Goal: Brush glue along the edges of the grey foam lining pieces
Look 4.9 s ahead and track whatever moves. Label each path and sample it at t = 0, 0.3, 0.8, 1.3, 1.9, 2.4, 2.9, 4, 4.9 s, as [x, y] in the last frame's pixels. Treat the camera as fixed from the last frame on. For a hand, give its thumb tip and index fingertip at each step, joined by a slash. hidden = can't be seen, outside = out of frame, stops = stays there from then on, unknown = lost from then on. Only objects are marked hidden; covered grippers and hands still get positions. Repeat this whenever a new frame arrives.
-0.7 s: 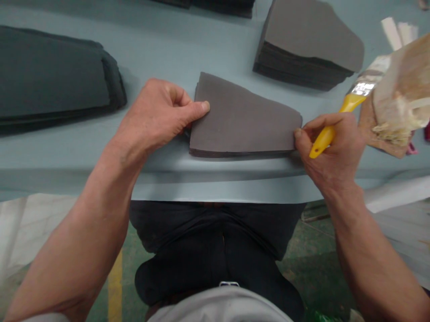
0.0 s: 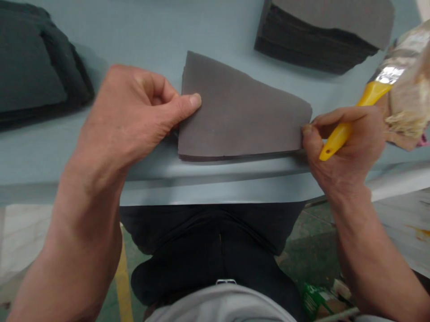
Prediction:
yellow-handled glue brush: [368, 100] [366, 101] [364, 103] [353, 99] [337, 103] [333, 103] [339, 90] [274, 96] [276, 94]
left hand: [200, 96]/[178, 121] [200, 99]/[179, 123] [193, 104]/[172, 122] [189, 98]/[172, 96] [192, 104]/[198, 95] [192, 103]/[196, 95] [208, 99]/[209, 78] [241, 125]/[245, 85] [236, 120]/[234, 79]
right hand: [304, 128]/[313, 125] [302, 129]/[315, 126] [296, 128]/[308, 127] [307, 126]/[298, 126] [305, 126]/[293, 131] [308, 125]/[294, 130] [304, 115]/[288, 113] [255, 117]/[239, 105] [255, 114]/[244, 96]

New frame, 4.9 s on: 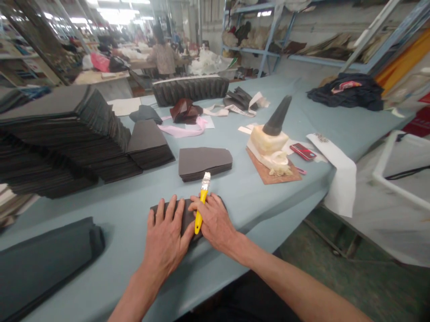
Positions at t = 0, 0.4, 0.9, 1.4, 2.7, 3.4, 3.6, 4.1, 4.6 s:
yellow-handled glue brush: [202, 200] [198, 203] [202, 201] [204, 200] [205, 201] [205, 201] [207, 200] [239, 159] [229, 151]
left hand: [189, 221]/[182, 202] [189, 225]/[183, 202] [193, 227]/[189, 203] [198, 222]/[188, 200] [191, 218]/[187, 199] [191, 218]/[188, 200] [189, 218]/[185, 200] [179, 178]/[183, 171] [190, 156]/[198, 157]
right hand: [196, 214]/[186, 210] [194, 216]/[185, 212] [198, 216]/[185, 208] [203, 216]/[189, 210] [200, 217]/[191, 210] [201, 218]/[191, 209] [201, 218]/[193, 210] [237, 150]/[227, 158] [230, 137]/[218, 145]

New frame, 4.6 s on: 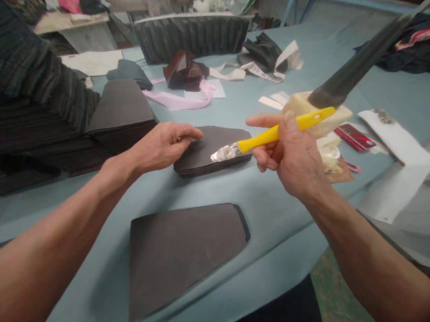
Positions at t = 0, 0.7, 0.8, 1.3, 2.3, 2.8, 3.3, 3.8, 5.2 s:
yellow-handled glue brush: [269, 136] [229, 143] [222, 144] [197, 141] [215, 129] [250, 123] [282, 117] [295, 98] [200, 97]
right hand: [284, 104]/[243, 124] [224, 123]/[217, 142] [212, 127]/[210, 144] [174, 136]/[190, 149] [193, 136]/[210, 151] [227, 127]/[238, 139] [261, 109]/[270, 125] [275, 85]/[281, 108] [183, 87]/[198, 112]

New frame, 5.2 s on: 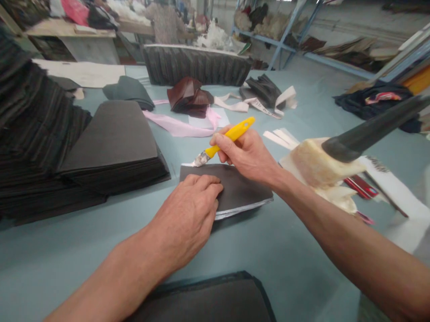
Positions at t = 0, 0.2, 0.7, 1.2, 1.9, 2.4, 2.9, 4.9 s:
yellow-handled glue brush: [223, 141] [236, 144] [263, 146] [287, 150] [292, 148] [271, 145] [268, 145] hidden
left hand: [216, 199]/[224, 200] [218, 198]/[225, 199] [224, 199]/[225, 192] [227, 201]/[222, 189] [226, 202]/[223, 189] [225, 202]/[222, 190] [228, 203]/[223, 191] outside
right hand: [208, 133]/[215, 153] [226, 136]/[227, 154] [251, 138]/[247, 153] [278, 141]/[272, 156] [280, 138]/[277, 154] [257, 136]/[262, 154] [261, 132]/[260, 150] unknown

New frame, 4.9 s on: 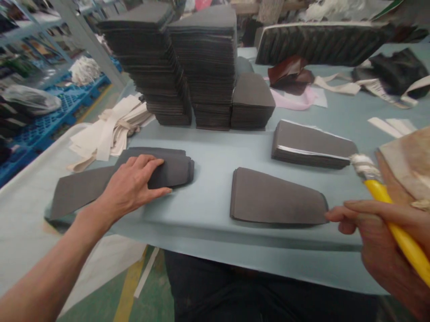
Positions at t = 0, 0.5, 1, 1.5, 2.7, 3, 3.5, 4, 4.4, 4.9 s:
yellow-handled glue brush: hidden [332, 208] [305, 211] [295, 214] [228, 185] [241, 197] [261, 231] [328, 244] [404, 212] [391, 206]
dark blue-grey fabric piece: [156, 170] [150, 174] [152, 176] [149, 180] [187, 205] [199, 216] [216, 240] [228, 246] [277, 197] [288, 198]
left hand: [168, 186]/[163, 164] [162, 183]/[162, 171] [166, 188]/[165, 169] [157, 179]/[160, 176] [186, 227]/[184, 216] [166, 240]/[170, 242] [201, 232]/[201, 231] [196, 230]/[188, 232] [251, 185]/[238, 188] [261, 186]/[244, 187]

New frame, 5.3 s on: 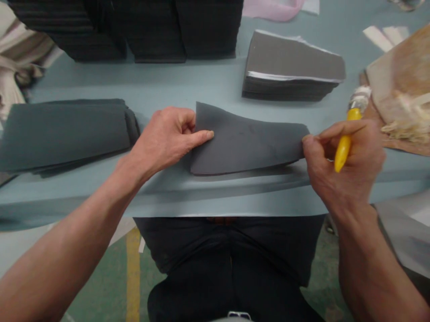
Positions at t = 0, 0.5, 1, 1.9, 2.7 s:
yellow-handled glue brush: [351, 127] [343, 129] [339, 129] stops
dark blue-grey fabric piece: [247, 143] [245, 142] [240, 141] [235, 141] [238, 141]
right hand: [304, 141]/[324, 142] [300, 144]/[318, 143] [301, 139]/[314, 140] stops

